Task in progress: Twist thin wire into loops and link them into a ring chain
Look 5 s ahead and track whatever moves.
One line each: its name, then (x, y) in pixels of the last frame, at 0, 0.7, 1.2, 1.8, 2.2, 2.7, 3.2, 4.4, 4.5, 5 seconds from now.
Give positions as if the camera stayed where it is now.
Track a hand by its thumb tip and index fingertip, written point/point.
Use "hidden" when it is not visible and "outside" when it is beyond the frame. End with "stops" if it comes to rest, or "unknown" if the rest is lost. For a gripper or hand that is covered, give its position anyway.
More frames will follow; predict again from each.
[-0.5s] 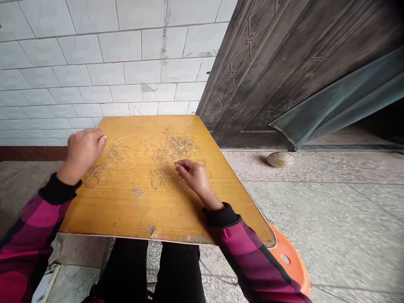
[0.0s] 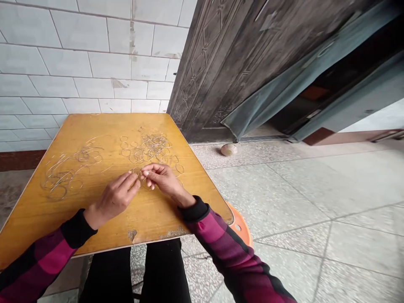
thin silver wire piece: (140, 175) (134, 177) (133, 179) (133, 181) (134, 182) (132, 184) (130, 192) (135, 192) (134, 192) (132, 198)
left hand: (135, 188)/(145, 187) (131, 178)/(130, 178) (128, 175)/(128, 180) (130, 179)/(130, 187) (132, 181)/(130, 189) (132, 182)/(130, 192) (130, 182)/(128, 191) (129, 180)/(128, 184) (128, 179)/(128, 183) (126, 179)/(124, 179)
right hand: (144, 172)/(142, 171) (140, 175)/(137, 176) (139, 177)/(137, 181) (137, 181)/(139, 189) (136, 183)/(141, 191) (132, 186)/(132, 192) (138, 182)/(132, 185) (131, 191)/(122, 181) (131, 191)/(121, 182) (131, 194)/(119, 188)

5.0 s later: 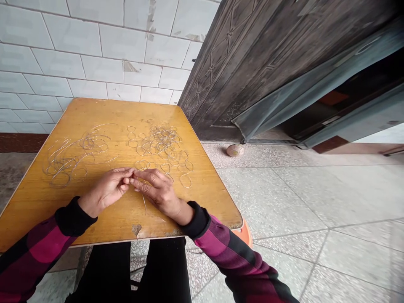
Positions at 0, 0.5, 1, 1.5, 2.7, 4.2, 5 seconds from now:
thin silver wire piece: (141, 192) (141, 191) (140, 182) (139, 177) (136, 174) (136, 174) (135, 177)
left hand: (135, 172)/(132, 171) (132, 171)/(129, 169) (130, 169)/(128, 169) (135, 168)/(133, 173) (133, 167)/(134, 173) (133, 167)/(134, 171) (131, 173)/(131, 180)
right hand: (139, 188)/(128, 181) (137, 187)/(127, 181) (140, 191)/(134, 186) (147, 187)/(145, 181) (145, 167)/(141, 149) (146, 170)/(135, 158) (145, 175)/(135, 170)

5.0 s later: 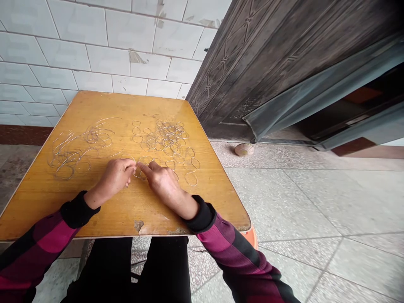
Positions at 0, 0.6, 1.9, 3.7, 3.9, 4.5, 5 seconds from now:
thin silver wire piece: (138, 173) (138, 169) (138, 170) (138, 183) (144, 185) (142, 174) (142, 161)
left hand: (135, 168)/(135, 176) (132, 169)/(132, 177) (131, 168)/(131, 175) (137, 175)/(136, 185) (141, 180)/(138, 191) (140, 169)/(138, 178) (143, 165)/(141, 162)
right hand: (149, 171)/(139, 166) (145, 173)/(138, 169) (142, 169)/(139, 172) (144, 172)/(130, 165) (145, 179)/(133, 169) (144, 171)/(137, 173) (141, 162)/(140, 169)

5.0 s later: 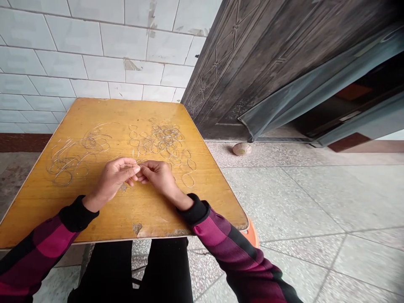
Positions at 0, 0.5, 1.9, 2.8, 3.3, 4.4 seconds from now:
thin silver wire piece: (138, 165) (142, 171) (140, 176) (142, 182) (140, 172) (131, 167)
left hand: (139, 169)/(137, 166) (138, 167)/(137, 172) (140, 173)/(133, 180) (143, 179)/(140, 185) (138, 171)/(135, 176) (131, 162)/(130, 166)
right hand: (138, 166)/(137, 172) (149, 155)/(144, 155) (145, 162)/(142, 162) (144, 163)/(141, 168) (147, 159)/(142, 161) (131, 178)/(133, 171)

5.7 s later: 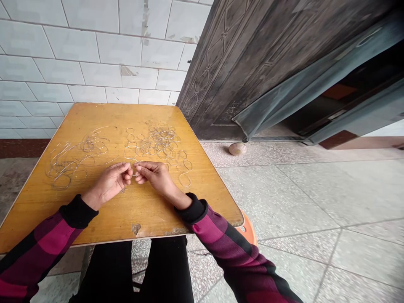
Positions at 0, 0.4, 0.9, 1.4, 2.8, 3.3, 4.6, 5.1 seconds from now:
left hand: (130, 164)/(128, 171) (131, 166)/(127, 172) (130, 165)/(128, 169) (128, 163)/(128, 169) (133, 169)/(131, 172) (133, 168)/(131, 172) (139, 181)/(137, 157) (127, 170)/(126, 164)
right hand: (136, 167)/(131, 168) (135, 168)/(130, 169) (135, 167)/(130, 169) (134, 169)/(133, 171) (139, 172)/(135, 172) (139, 172)/(134, 172) (134, 172)/(137, 174) (136, 175)/(137, 178)

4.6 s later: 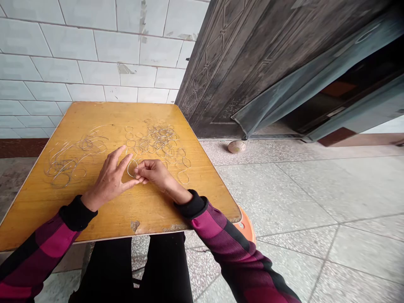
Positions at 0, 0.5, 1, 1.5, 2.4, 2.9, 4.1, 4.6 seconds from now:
left hand: (137, 179)/(135, 155) (126, 168)/(125, 162) (131, 173)/(128, 172) (131, 175)/(134, 178) (130, 173)/(131, 177) (130, 172)/(130, 164) (126, 167)/(129, 170) (126, 167)/(128, 169)

